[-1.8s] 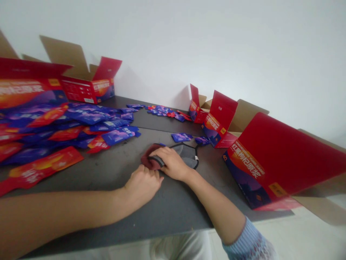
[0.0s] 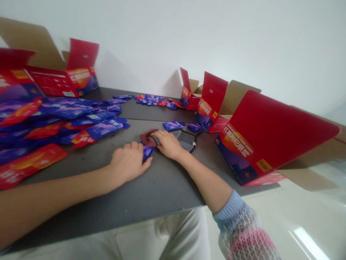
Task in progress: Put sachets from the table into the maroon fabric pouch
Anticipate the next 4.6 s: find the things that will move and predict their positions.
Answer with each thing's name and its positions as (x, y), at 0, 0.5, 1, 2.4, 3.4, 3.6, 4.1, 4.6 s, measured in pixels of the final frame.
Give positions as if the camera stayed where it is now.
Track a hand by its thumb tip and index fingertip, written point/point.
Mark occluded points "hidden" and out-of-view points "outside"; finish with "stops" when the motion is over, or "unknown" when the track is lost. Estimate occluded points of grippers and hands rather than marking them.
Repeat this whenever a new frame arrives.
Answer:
maroon and gray fabric pouch: (162, 139) (158, 138) (155, 144) (161, 140) (164, 138) (167, 138) (157, 145) (168, 138)
blue sachet: (146, 152) hidden hidden (147, 150) (149, 148) (151, 147) stops
left hand: (149, 156)/(138, 151) (137, 141)/(136, 142) (143, 141)/(146, 140) (141, 156)/(140, 156) (153, 155)/(153, 136) (153, 154)/(153, 133) (148, 154)/(152, 137) (148, 152)/(152, 137)
right hand: (155, 143)/(149, 137) (154, 141)/(146, 133) (150, 147)/(142, 142) (155, 145)/(150, 138) (160, 141)/(156, 136) (164, 138)/(161, 134) (155, 146)/(147, 139) (160, 139)/(159, 134)

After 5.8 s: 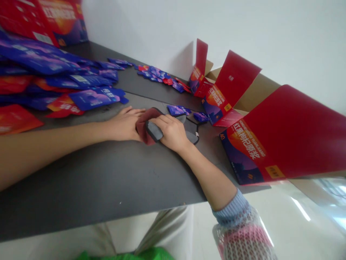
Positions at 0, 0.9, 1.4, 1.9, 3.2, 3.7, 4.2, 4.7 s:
maroon and gray fabric pouch: (159, 129) (171, 123) (157, 129) (161, 127) (157, 133) (171, 123) (159, 131) (162, 127)
blue sachet: hidden (149, 129) hidden hidden hidden (149, 128) (144, 129) (140, 130)
right hand: (157, 128)/(149, 122) (167, 126)/(162, 117) (154, 136)/(146, 125) (159, 133)/(149, 123) (153, 135)/(143, 129) (167, 127)/(161, 117) (156, 135)/(147, 126) (160, 132)/(152, 123)

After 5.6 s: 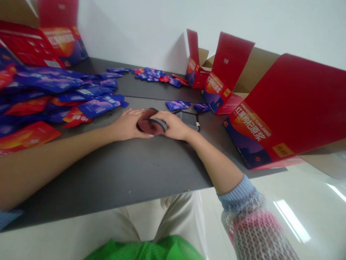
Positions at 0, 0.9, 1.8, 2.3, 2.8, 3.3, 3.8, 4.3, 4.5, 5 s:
maroon and gray fabric pouch: (161, 123) (166, 119) (173, 117) (170, 118) (173, 120) (175, 119) (174, 119) (173, 120) stops
blue sachet: hidden (151, 124) (154, 122) (152, 118) (138, 115) (151, 125) (146, 121) hidden hidden hidden
left hand: (152, 135)/(153, 113) (148, 128)/(150, 122) (152, 122)/(150, 123) (149, 126)/(144, 126) (124, 102)/(120, 110) (157, 133)/(151, 117) (142, 125)/(138, 104) unknown
right hand: (157, 130)/(149, 123) (162, 123)/(156, 116) (167, 120)/(161, 112) (166, 120)/(160, 112) (169, 122)/(163, 115) (169, 121)/(164, 115) (169, 122)/(164, 115) stops

